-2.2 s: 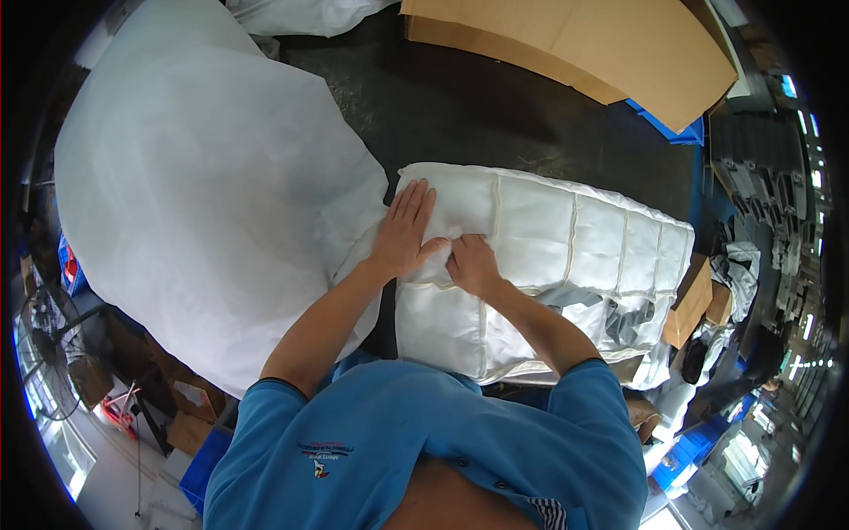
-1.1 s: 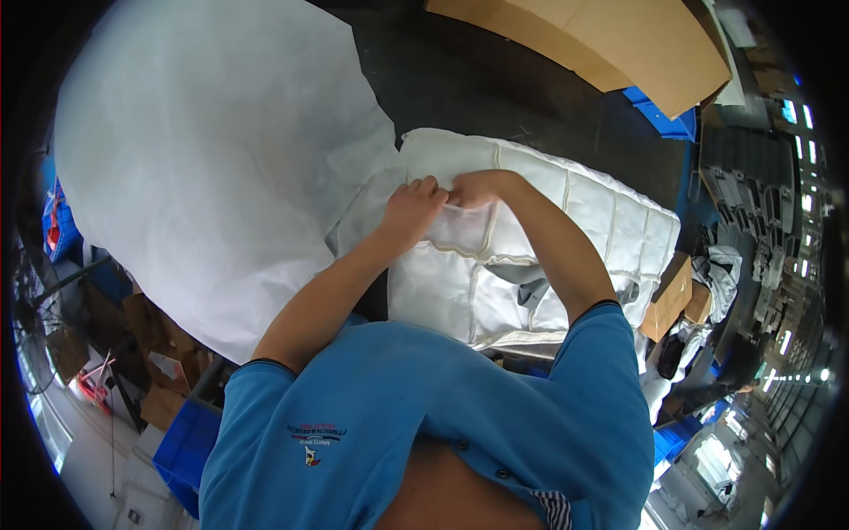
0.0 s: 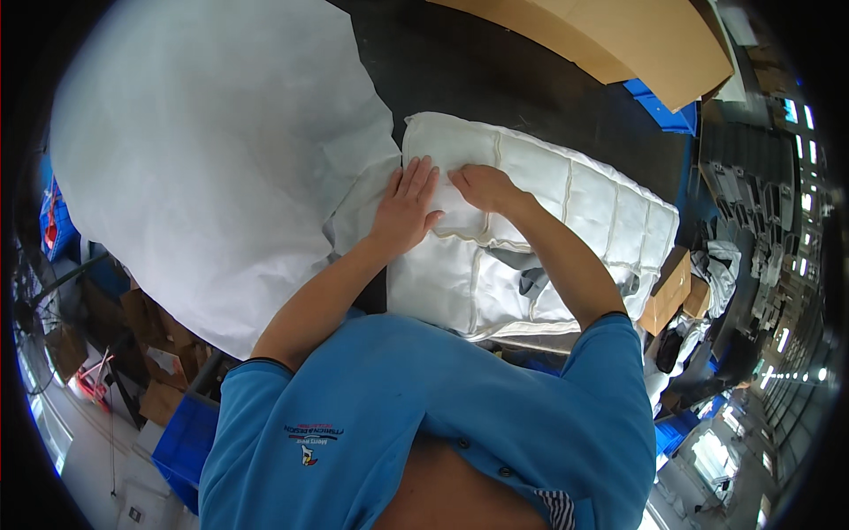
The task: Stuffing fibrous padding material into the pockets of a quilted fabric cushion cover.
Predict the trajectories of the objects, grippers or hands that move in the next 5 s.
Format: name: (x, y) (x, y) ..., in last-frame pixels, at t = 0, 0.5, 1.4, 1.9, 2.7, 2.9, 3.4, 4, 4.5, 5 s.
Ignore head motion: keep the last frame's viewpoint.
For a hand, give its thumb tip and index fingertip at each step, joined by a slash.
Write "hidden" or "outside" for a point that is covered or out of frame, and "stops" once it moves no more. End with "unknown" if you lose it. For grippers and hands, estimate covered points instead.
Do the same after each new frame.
left hand: (439, 214)/(435, 169) (436, 209)/(424, 164) (438, 205)/(425, 161) (431, 202)/(418, 161) (435, 193)/(420, 151) (434, 193)/(416, 151) (446, 194)/(419, 150) (444, 204)/(417, 158) (449, 189)/(419, 138) (449, 181)/(428, 132)
right hand: (449, 176)/(456, 181) (430, 197)/(446, 209) (648, 479)/(676, 479) outside (437, 191)/(436, 174) (438, 205)/(433, 198) (431, 180)/(427, 164) (414, 170)/(415, 144) (433, 201)/(433, 171) (430, 197)/(433, 176)

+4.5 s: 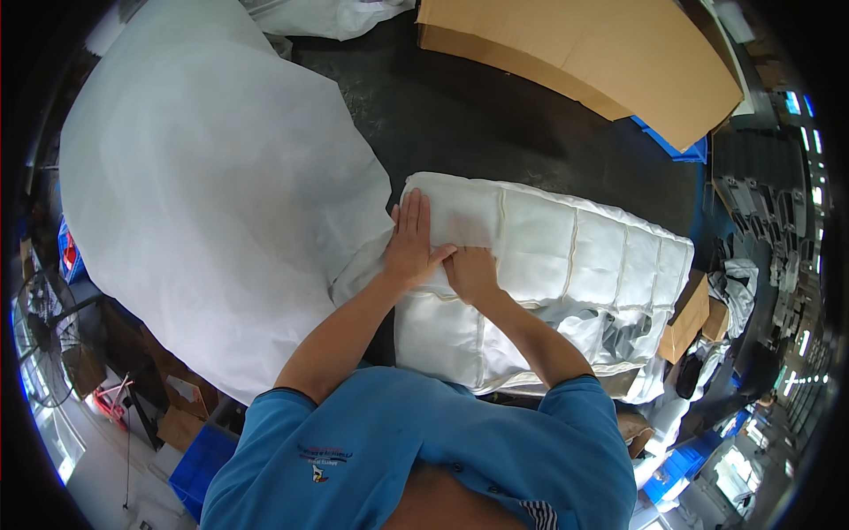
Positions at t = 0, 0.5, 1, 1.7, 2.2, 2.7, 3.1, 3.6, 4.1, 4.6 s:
white quilted cushion cover: (541, 281) (538, 285) (536, 286) (537, 290) (536, 290) (556, 297) (541, 282) (536, 278) stops
left hand: (455, 248)/(424, 197) (455, 240)/(434, 189) (456, 234)/(440, 187) (455, 236)/(442, 188) (459, 240)/(441, 189) (475, 251)/(459, 197) (459, 262)/(436, 209) (453, 255)/(424, 206) (454, 250)/(422, 200) (453, 263)/(424, 212)
right hand: (442, 258)/(441, 226) (438, 253)/(442, 230) (434, 248)/(440, 249) (438, 251)/(439, 249) (437, 240)/(448, 218) (444, 241)/(457, 215) (444, 274)/(438, 252) (424, 257)/(420, 226) (424, 262)/(422, 238) (435, 285)/(432, 254)

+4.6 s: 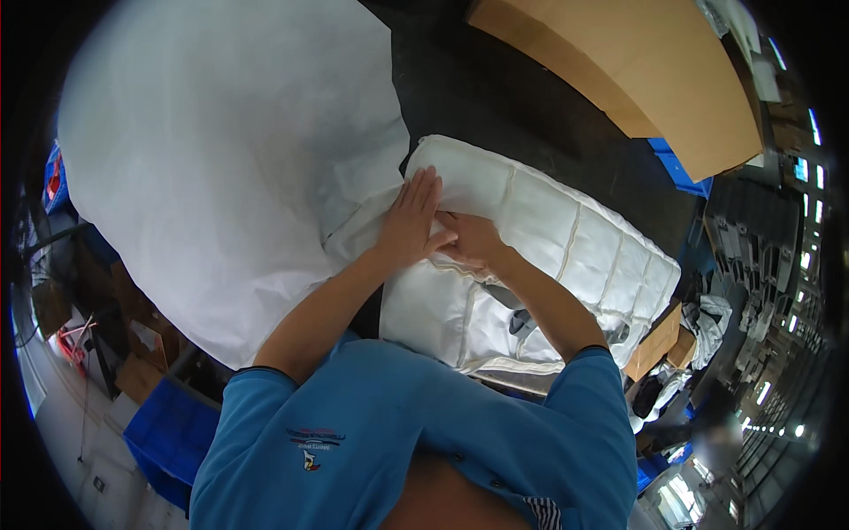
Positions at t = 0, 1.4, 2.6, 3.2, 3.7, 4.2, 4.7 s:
white quilted cushion cover: (531, 262) (516, 269) (510, 264) (523, 271) (525, 271) (531, 280) (531, 280)
left hand: (455, 234)/(434, 179) (454, 243)/(437, 199) (468, 300)/(472, 254) (445, 270)/(430, 222) (443, 262)/(431, 216) (447, 208)/(441, 161) unknown
right hand: (433, 255)/(433, 223) (416, 198)/(418, 215) (416, 206)/(419, 225) (429, 218)/(450, 231) (451, 234)/(465, 219) (423, 240)/(444, 207) (424, 245)/(436, 226)

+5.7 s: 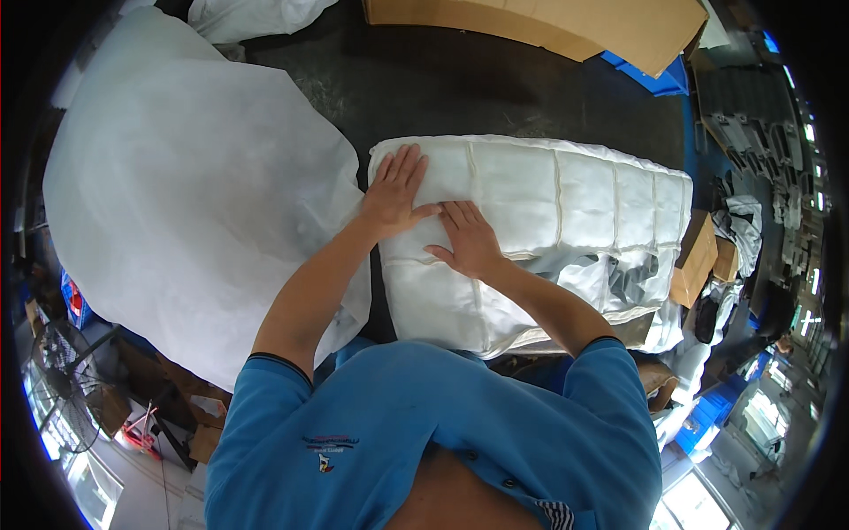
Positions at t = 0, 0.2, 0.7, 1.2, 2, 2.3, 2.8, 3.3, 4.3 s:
left hand: (436, 206)/(423, 157) (435, 205)/(430, 160) (446, 211)/(441, 165) (432, 218)/(428, 175) (419, 227)/(397, 187) (424, 236)/(397, 197) (436, 232)/(413, 187) (429, 239)/(428, 208) (426, 217)/(426, 201)
right hand: (424, 247)/(437, 213) (410, 237)/(435, 210) (424, 244)/(436, 216) (428, 235)/(446, 204) (411, 249)/(424, 201) (419, 251)/(410, 208) (429, 255)/(436, 206) (461, 232)/(461, 209) (456, 214)/(460, 204)

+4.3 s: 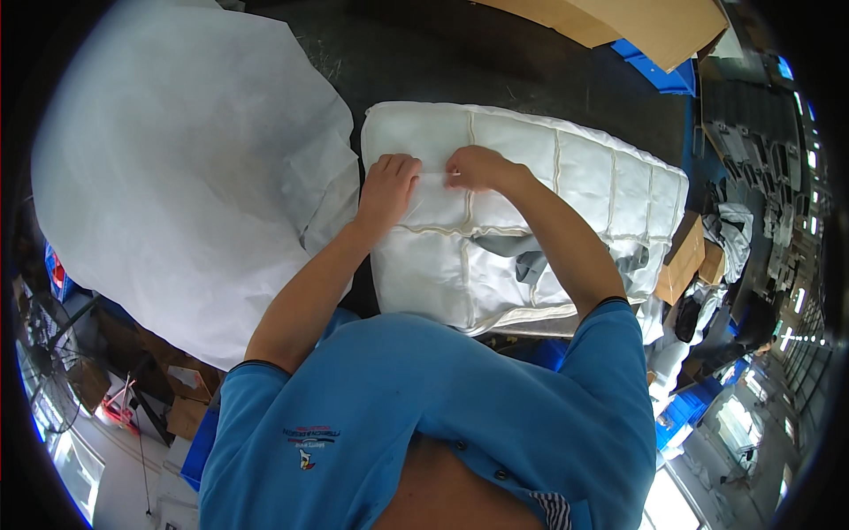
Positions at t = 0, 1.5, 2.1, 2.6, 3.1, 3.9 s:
left hand: (415, 186)/(416, 168) (415, 197)/(403, 153) (425, 183)/(423, 139) (415, 158)/(413, 116) (427, 167)/(426, 116) (429, 178)/(432, 126)
right hand: (447, 185)/(451, 175) (425, 193)/(437, 164) (441, 224)/(472, 190) (381, 195)/(403, 160) (401, 179)/(419, 154) (404, 217)/(445, 187)

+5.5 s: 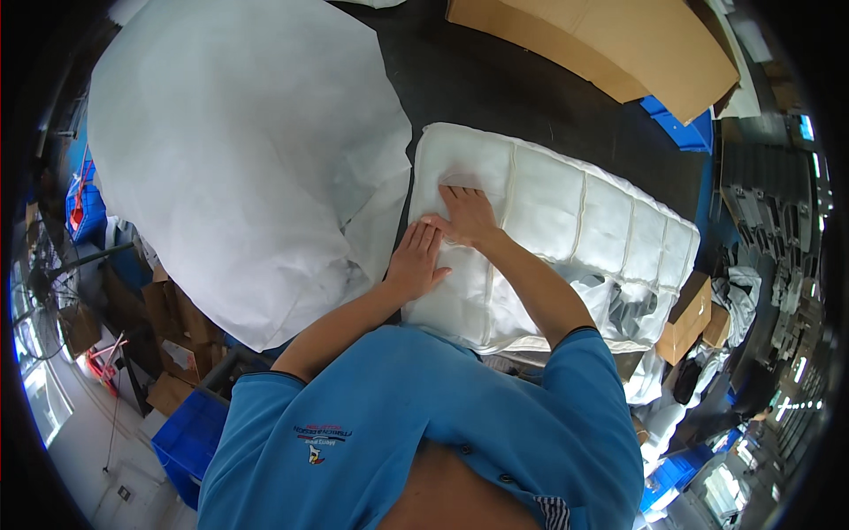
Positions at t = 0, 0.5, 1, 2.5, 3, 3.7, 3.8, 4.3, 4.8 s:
wad of fibrous padding: hidden hidden hidden hidden hidden (341, 265) (360, 253) (523, 195) (521, 161)
left hand: (447, 269)/(436, 226) (442, 271)/(437, 228) (457, 232)/(438, 185) (463, 254)/(477, 212) (415, 248)/(425, 221) (326, 274)/(323, 243) (340, 278)/(337, 243) (326, 248)/(326, 238) (464, 210)/(468, 200)
right hand: (427, 216)/(441, 184) (430, 210)/(442, 188) (429, 195)/(437, 157) (464, 292)/(493, 262) (477, 277)/(483, 267) (354, 266)/(336, 254) (372, 252)/(356, 238) (507, 199)/(499, 189) (498, 186)/(504, 161)

